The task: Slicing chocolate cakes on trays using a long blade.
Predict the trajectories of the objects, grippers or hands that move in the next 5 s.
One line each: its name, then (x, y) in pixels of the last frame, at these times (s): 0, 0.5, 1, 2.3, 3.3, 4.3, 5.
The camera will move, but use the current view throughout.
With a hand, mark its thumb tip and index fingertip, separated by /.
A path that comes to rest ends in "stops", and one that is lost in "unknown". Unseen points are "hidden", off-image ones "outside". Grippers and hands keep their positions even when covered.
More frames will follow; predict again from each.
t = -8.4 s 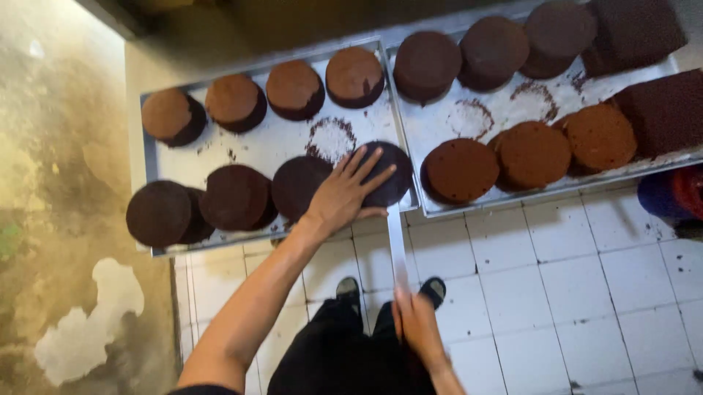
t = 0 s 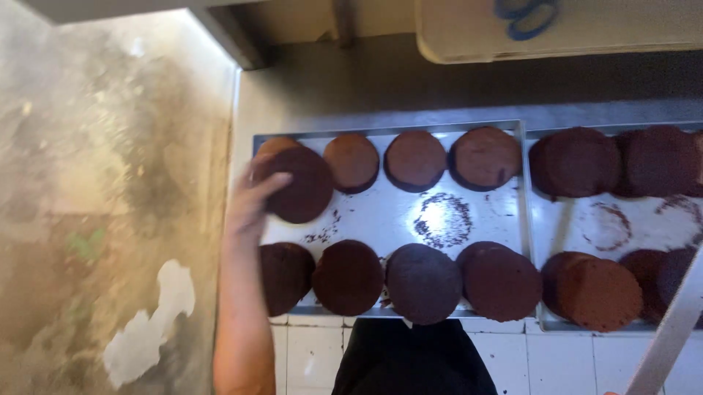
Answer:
dark round cake top slice: (683, 283) (683, 283) (683, 283) (695, 299) outside outside outside
round chocolate cake layer: (297, 184) (423, 158) (427, 163) stops
left hand: (290, 179)/(279, 156) (424, 149)/(416, 126) (466, 146)/(456, 111) outside outside outside outside/(691, 138)

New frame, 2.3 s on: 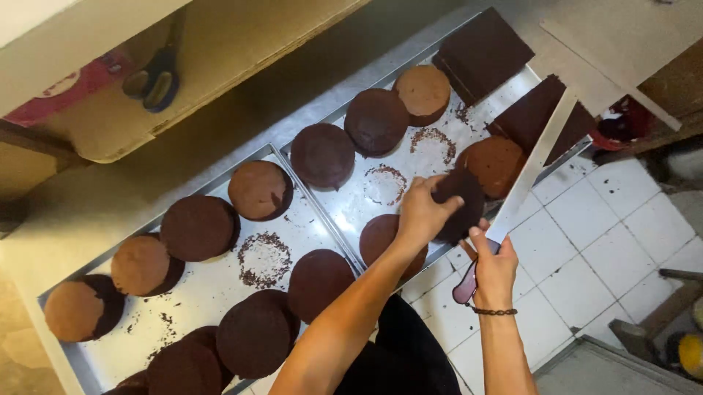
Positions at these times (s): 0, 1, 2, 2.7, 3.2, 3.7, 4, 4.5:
long cake knife: (525, 184) (615, 175) (491, 49) (483, 52) (484, 57) (428, 78) (446, 74) (503, 85)
dark round cake top slice: (456, 205) (440, 84) (432, 93) stops
left hand: (460, 202)/(442, 175) (429, 81)/(419, 48) (421, 76)/(408, 72) (423, 73)/(400, 84) (404, 75)/(391, 75) (360, 111)/(358, 97) (340, 108)/(333, 97) (277, 191)/(265, 183)
right hand: (478, 233)/(487, 224) (546, 241)/(549, 238) (469, 101)/(467, 100) (466, 98)/(460, 99) (470, 103)/(464, 104) (424, 125)/(419, 118) (438, 123)/(433, 118) (511, 172)/(513, 171)

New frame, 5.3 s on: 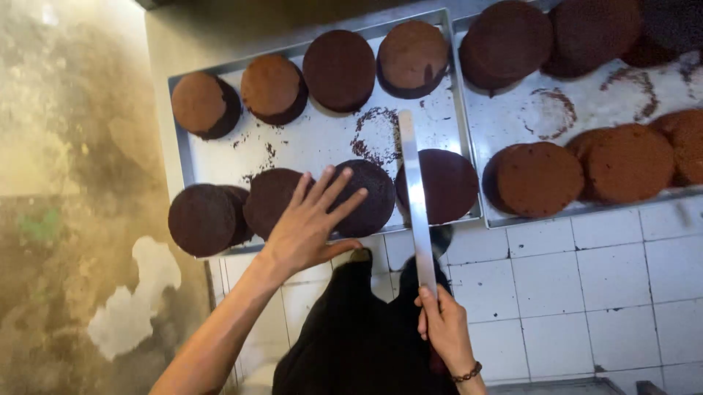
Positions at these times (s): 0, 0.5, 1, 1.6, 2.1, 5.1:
long cake knife: (418, 219) (403, 229) (394, 255) (366, 253) (362, 266) (538, 243)
dark round cake top slice: (358, 197) (358, 197) (358, 197) (358, 197) (358, 197) (399, 59)
left hand: (361, 250)/(364, 193) (365, 259)/(378, 205) (367, 256)/(378, 206) (367, 254)/(376, 205) (327, 237)/(337, 205) (431, 89)/(432, 27)
right hand: (426, 292)/(420, 309) (404, 296)/(400, 311) (394, 311)/(388, 324) (365, 291)/(363, 306) (361, 313)/(361, 331) (459, 322)/(451, 338)

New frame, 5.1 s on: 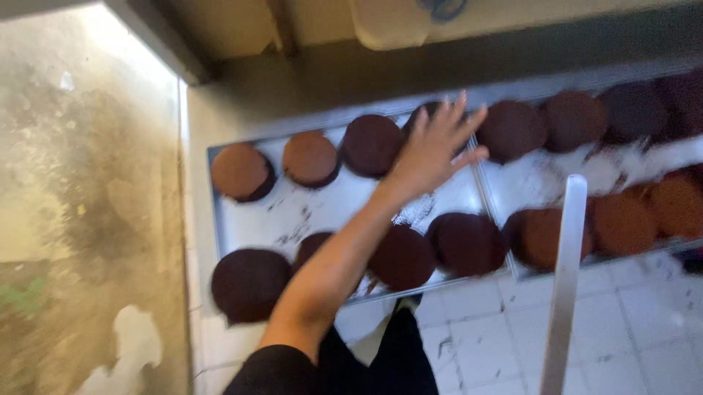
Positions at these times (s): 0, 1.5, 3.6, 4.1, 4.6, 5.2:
long cake knife: (565, 285) (352, 327) hidden hidden (419, 274) (292, 326)
dark round cake top slice: (320, 257) (320, 257) (325, 276) (304, 156) stops
left hand: (478, 155)/(477, 108) (337, 317)/(347, 269) (326, 290)/(306, 257) (296, 158)/(283, 135) (268, 174)/(237, 141) (246, 348)/(246, 292)
right hand: (504, 367)/(496, 386) (355, 387)/outside unknown

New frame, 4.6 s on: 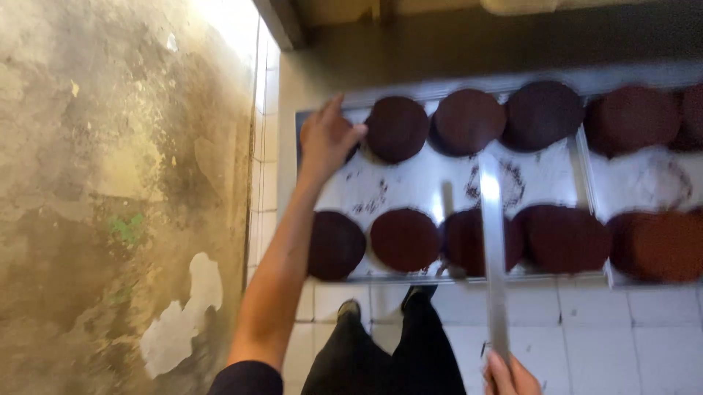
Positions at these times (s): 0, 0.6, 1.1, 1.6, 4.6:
long cake knife: (494, 258) (366, 285) (362, 288) (339, 284) (558, 242)
dark round cake top slice: (333, 244) (333, 244) (333, 244) (333, 244) (321, 131)
left hand: (363, 134)/(336, 99) (326, 297)/(332, 245) (329, 290)/(340, 246) (331, 289)/(338, 245) (285, 140)/(291, 135)
right hand: (483, 359)/(475, 366) (362, 336)/(359, 356) (355, 343)/(352, 363) (337, 330)/(335, 347) (552, 349)/(551, 348)

